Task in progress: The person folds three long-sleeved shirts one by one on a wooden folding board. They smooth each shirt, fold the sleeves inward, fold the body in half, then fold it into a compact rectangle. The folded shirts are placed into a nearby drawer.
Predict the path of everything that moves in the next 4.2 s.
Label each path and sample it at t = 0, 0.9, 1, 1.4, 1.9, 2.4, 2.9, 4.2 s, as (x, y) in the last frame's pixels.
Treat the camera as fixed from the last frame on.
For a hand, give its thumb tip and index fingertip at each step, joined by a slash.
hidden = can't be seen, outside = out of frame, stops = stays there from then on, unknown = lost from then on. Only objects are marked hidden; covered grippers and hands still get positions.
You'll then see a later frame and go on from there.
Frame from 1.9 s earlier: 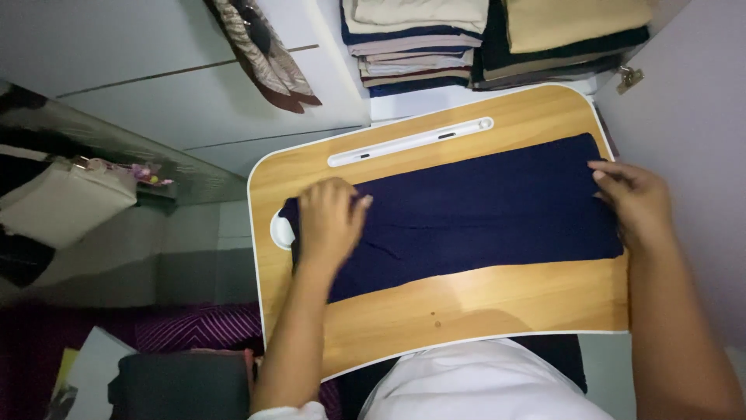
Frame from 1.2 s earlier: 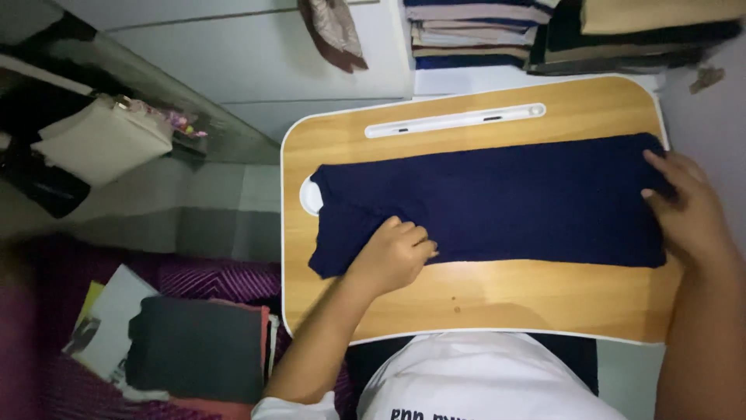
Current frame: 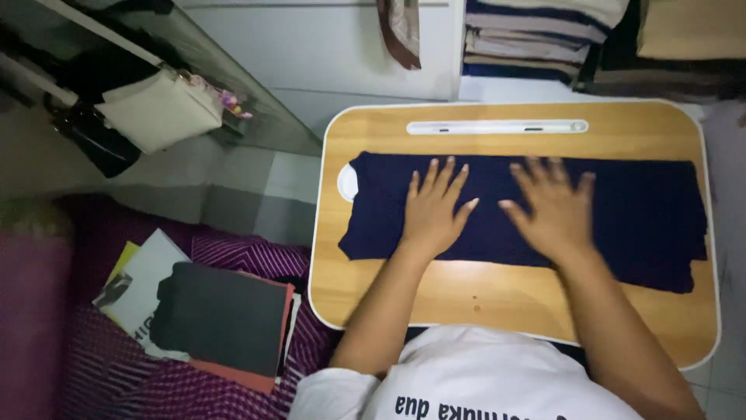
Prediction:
navy blue long-sleeved shirt: (519, 216) (527, 214) (530, 214) (530, 213) (526, 211) (512, 209) (510, 212) (436, 205)
left hand: (474, 200)/(467, 166) (474, 195)/(457, 165) (476, 194)/(458, 164) (457, 184)/(438, 155) (453, 180)/(453, 164) (494, 203)/(501, 208) (489, 203)/(495, 210) (375, 196)/(356, 165)
right hand: (506, 203)/(516, 165) (625, 190)/(648, 166) (555, 199)/(575, 167) (620, 192)/(642, 167) (653, 208)/(685, 215) (653, 204)/(691, 209) (649, 208)/(673, 208) (509, 201)/(518, 172)

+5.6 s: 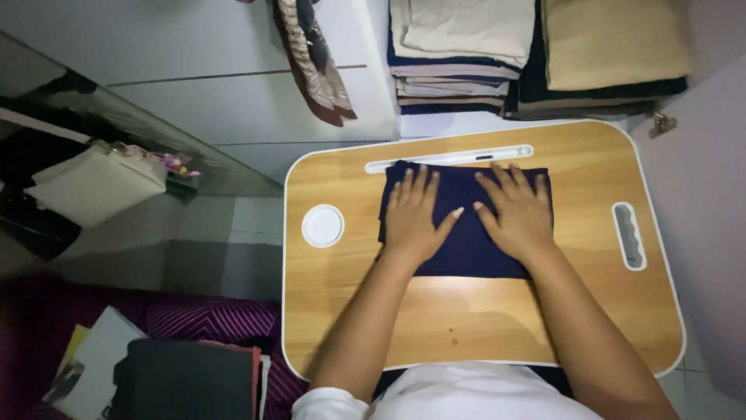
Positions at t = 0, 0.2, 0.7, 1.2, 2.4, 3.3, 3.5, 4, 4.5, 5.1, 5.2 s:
navy blue long-sleeved shirt: (466, 222) (472, 221) (465, 221) (468, 226) (449, 244) (492, 239) (492, 235) stops
left hand: (460, 214)/(437, 178) (439, 205)/(416, 174) (427, 226)/(403, 187) (423, 194)/(404, 178) (373, 240)/(348, 257) (445, 191)/(425, 193) (430, 188)/(420, 196) (445, 211)/(432, 209) (445, 193)/(430, 174) (426, 180)/(419, 164) (420, 182)/(417, 166)
right hand: (479, 204)/(476, 178) (511, 192)/(525, 168) (495, 230)/(521, 185) (528, 203)/(538, 192) (499, 253)/(496, 258) (526, 179)/(537, 170) (536, 161)/(541, 155) (469, 232)/(467, 206) (529, 179)/(554, 153) (540, 166)/(532, 158) (535, 164)/(528, 154)

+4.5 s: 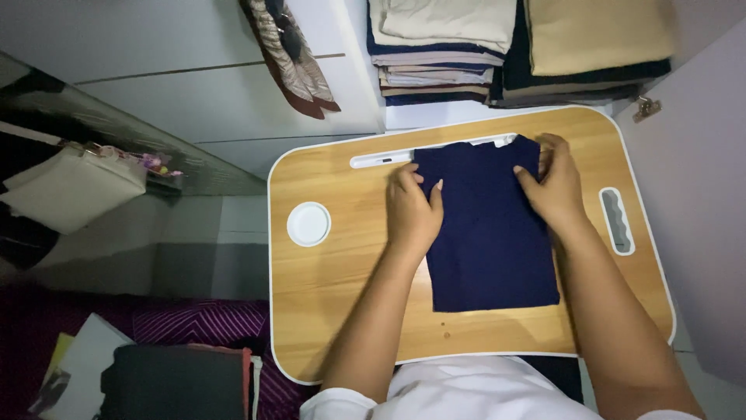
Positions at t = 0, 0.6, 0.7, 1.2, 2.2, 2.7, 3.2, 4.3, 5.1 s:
navy blue long-sleeved shirt: (485, 228) (485, 223) (483, 224) (486, 225) (483, 227) (481, 226) (481, 224) (490, 233) (576, 27)
left hand: (433, 186)/(417, 167) (413, 173)/(405, 157) (407, 175)/(404, 159) (500, 229)/(482, 192) (464, 233)/(444, 199) (468, 237)/(463, 204) (466, 235)/(461, 204) (467, 221)/(456, 219) (552, 14)/outside
right hand: (518, 169)/(541, 142) (528, 156)/(520, 147) (523, 153)/(516, 144) (521, 151)/(524, 128) (505, 218)/(520, 186) (497, 225)/(504, 192) (482, 228)/(483, 195) (514, 246)/(527, 199) outside

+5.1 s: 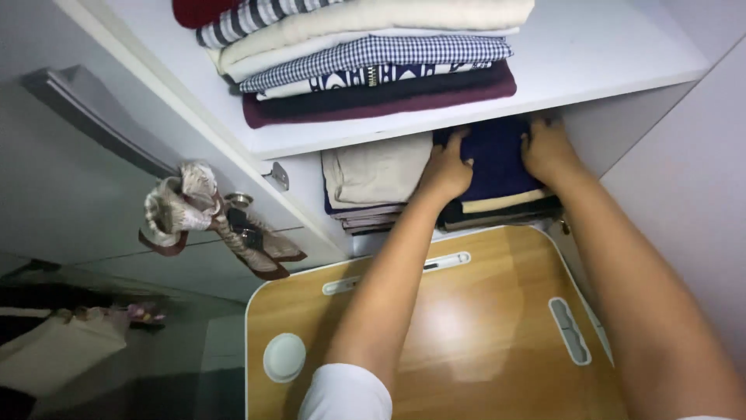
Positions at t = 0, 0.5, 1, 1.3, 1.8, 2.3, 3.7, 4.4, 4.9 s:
navy blue long-sleeved shirt: (495, 157) (490, 159) (489, 158) (485, 179) stops
dark gray long-sleeved shirt: outside outside outside outside outside outside (279, 379) (426, 328) (414, 341)
left hand: (468, 160)/(457, 135) (478, 174)/(468, 141) (489, 197)/(477, 159) (460, 257)/(456, 217) (398, 333)/(387, 300) outside outside (400, 412)/(386, 390) (330, 360)/(326, 334)
right hand: (523, 131)/(528, 117) (506, 147)/(510, 122) (503, 145)/(500, 118) (502, 197)/(512, 165) (440, 298)/(441, 265) (359, 361)/(353, 345) (357, 321)/(331, 316) (503, 305)/(512, 301) (351, 410)/(340, 407)

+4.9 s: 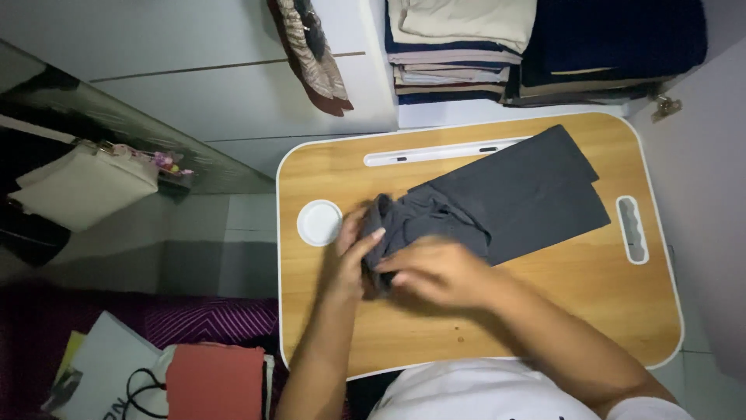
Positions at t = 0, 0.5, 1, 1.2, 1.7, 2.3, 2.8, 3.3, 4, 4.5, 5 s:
dark gray long-sleeved shirt: (484, 210) (466, 231) (477, 235) (479, 232) (473, 222) (462, 190) (463, 188) (450, 237) (462, 219) (458, 207) (454, 206)
left hand: (375, 229)/(371, 206) (302, 239)/(291, 229) (382, 241)/(388, 218) (366, 219)/(378, 205) (355, 189)/(347, 176) (387, 217)/(374, 202) (356, 245)/(348, 235) (374, 220)/(364, 214) (424, 241)/(417, 206) (386, 211)/(379, 176) (422, 263)/(426, 225)
right hand: (401, 272)/(390, 268) (528, 224)/(528, 192) (566, 254)/(547, 206) (562, 252)/(555, 204) (574, 210)/(576, 196) (554, 211)/(555, 199) (575, 228)/(581, 217) (555, 204)/(551, 190) (460, 247)/(462, 210) (516, 200)/(536, 163) (454, 258)/(454, 216)

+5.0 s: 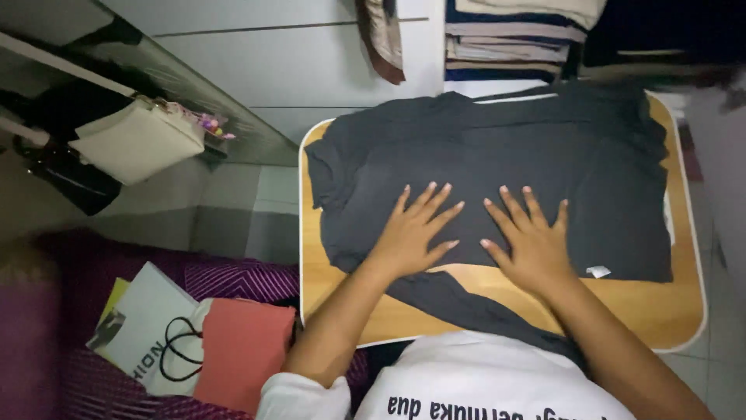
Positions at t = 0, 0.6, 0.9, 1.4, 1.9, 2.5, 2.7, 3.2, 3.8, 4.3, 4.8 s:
dark gray long-sleeved shirt: (490, 192) (493, 211) (483, 212) (486, 215) (485, 234) (487, 223) (495, 226) (483, 197) (494, 213) (487, 214) (495, 191)
left hand: (453, 246)/(461, 209) (454, 294)/(471, 271) (393, 236)/(385, 201) (424, 207)/(426, 189) (412, 227)/(390, 198) (398, 209)/(372, 175) (432, 238)/(423, 200) (429, 204)/(426, 168) (409, 282)/(419, 254) (398, 305)/(403, 299) (392, 223)/(393, 231)
right hand: (485, 245)/(489, 203) (512, 219)/(518, 186) (546, 224)/(558, 189) (525, 194)/(539, 163) (585, 193)/(592, 162) (603, 210)/(620, 181) (532, 242)/(543, 208) (488, 212)/(487, 176) (569, 281)/(568, 242) (622, 313)/(619, 287) (660, 230)/(652, 231)

